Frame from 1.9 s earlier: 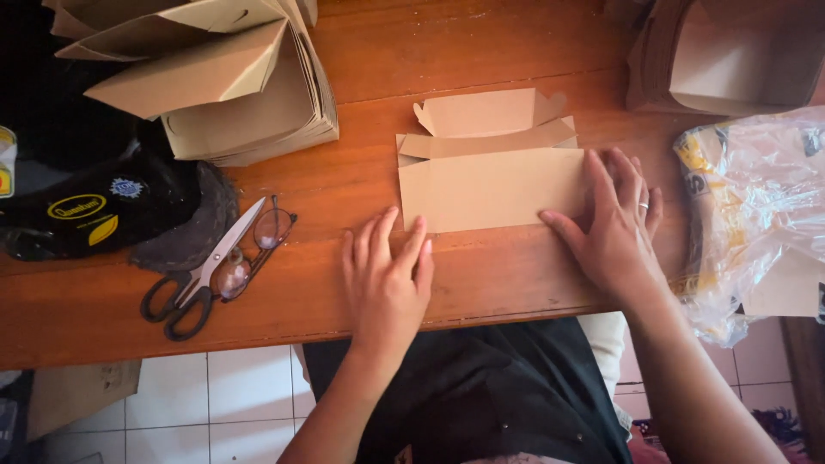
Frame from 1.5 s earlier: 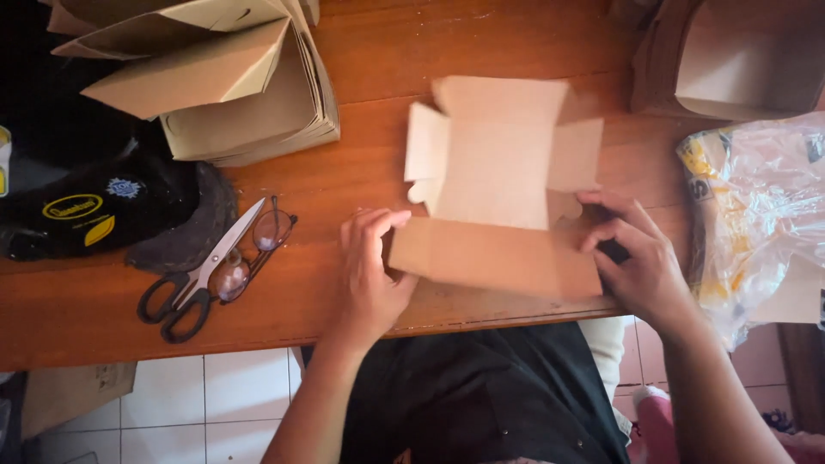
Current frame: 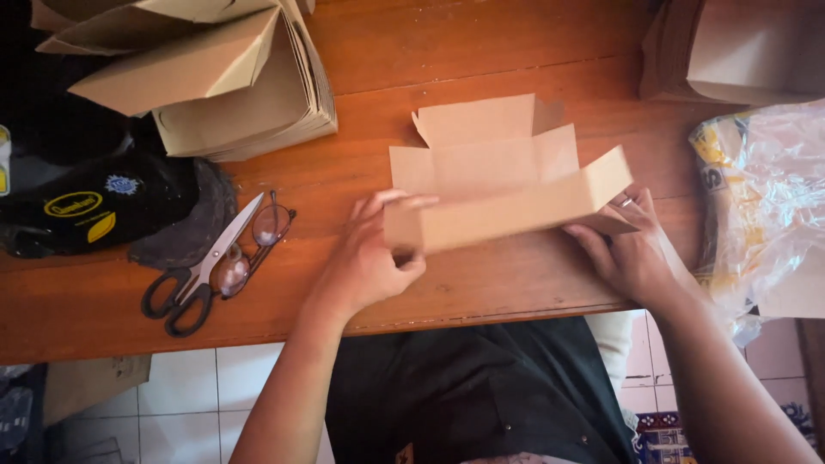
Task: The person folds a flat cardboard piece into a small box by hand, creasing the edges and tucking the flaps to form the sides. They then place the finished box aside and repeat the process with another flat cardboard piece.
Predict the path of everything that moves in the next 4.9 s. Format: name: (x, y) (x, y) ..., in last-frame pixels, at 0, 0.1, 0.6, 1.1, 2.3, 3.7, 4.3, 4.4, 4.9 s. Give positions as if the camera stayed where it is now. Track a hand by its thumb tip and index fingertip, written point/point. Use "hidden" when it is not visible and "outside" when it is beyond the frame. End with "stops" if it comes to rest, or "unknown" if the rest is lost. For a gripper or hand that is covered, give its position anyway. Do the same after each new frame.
brown cardboard box blank: (503, 187) (502, 183) (486, 153) (480, 139) (513, 167) (495, 268) (498, 287) stops
left hand: (421, 257)/(432, 208) (425, 247)/(427, 218) (445, 204)/(410, 215) (475, 200)/(409, 163) (390, 212)/(400, 195) (429, 185)/(425, 135) (418, 223)/(452, 192) (436, 232)/(459, 195) (460, 230)/(461, 200)
right hand: (571, 230)/(574, 227) (567, 233)/(585, 222) (537, 197)/(561, 190) (487, 205)/(564, 130) (578, 181)/(615, 139) (515, 168)/(524, 103) (563, 222)/(516, 184) (569, 228)/(513, 183) (533, 216)/(547, 140)

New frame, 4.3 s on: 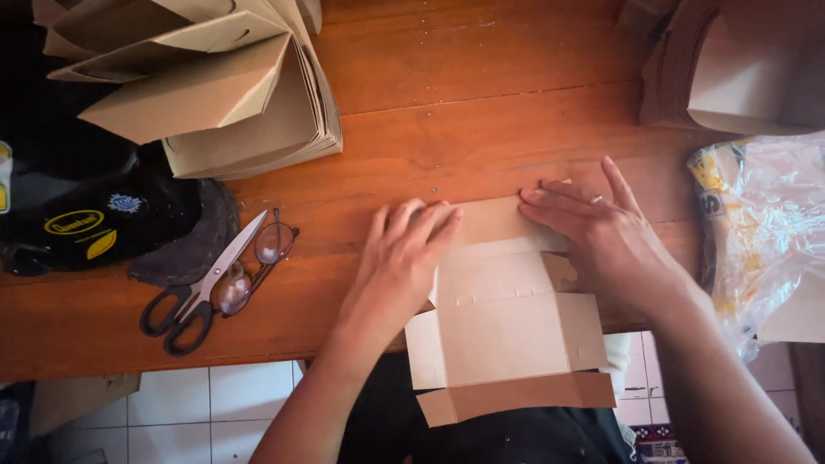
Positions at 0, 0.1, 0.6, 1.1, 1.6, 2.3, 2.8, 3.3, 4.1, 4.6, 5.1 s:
brown cardboard box blank: (503, 309) (505, 311) (507, 312) (499, 307) (494, 289) (441, 241) (435, 252) (428, 251) (429, 254) (427, 238) (419, 240)
left hand: (425, 244)/(459, 214) (442, 253)/(466, 217) (466, 252)/(468, 222) (434, 249)/(402, 201) (482, 228)/(485, 193) (529, 239)/(522, 234) (526, 223)/(515, 219) (516, 230)/(507, 223) (524, 234)/(527, 219) (521, 236)/(527, 216) (516, 236)/(521, 216)
right hand: (567, 245)/(522, 207) (574, 252)/(519, 205) (539, 239)/(555, 167) (550, 204)/(570, 161) (574, 167)/(566, 166) (574, 173)/(560, 172) (529, 216)/(535, 182) (525, 218)/(533, 189) (530, 224)/(537, 190) (530, 229)/(544, 202) (522, 217)/(541, 205)

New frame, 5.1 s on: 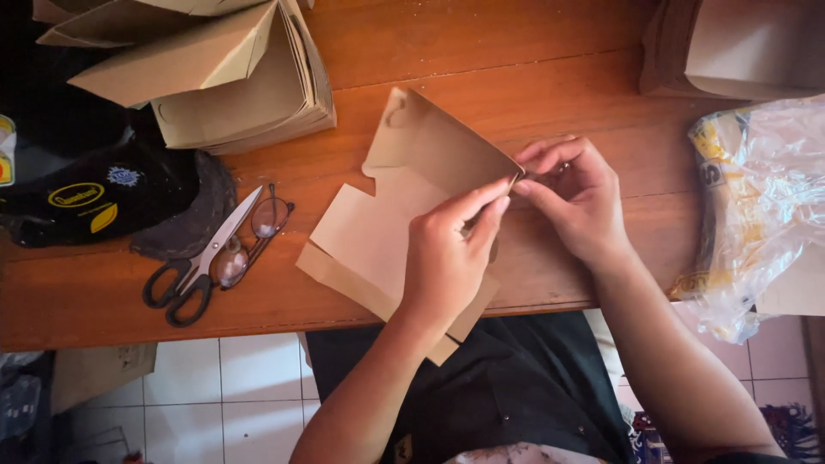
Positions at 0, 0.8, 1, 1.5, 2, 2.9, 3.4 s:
brown cardboard box blank: (410, 209) (418, 177) (417, 175) (417, 177) (417, 181) (407, 184) (456, 173)
left hand: (504, 202)/(510, 181) (478, 220)/(470, 219) (489, 220)/(475, 218) (488, 221)/(472, 215) (485, 223)/(482, 225) (481, 226)/(485, 235) (484, 239)/(499, 201)
right hand: (514, 186)/(533, 173) (494, 221)/(515, 207) (490, 216)/(517, 206) (492, 210)/(507, 201) (499, 205)/(498, 200) (534, 199)/(515, 174) (534, 206)/(550, 154)

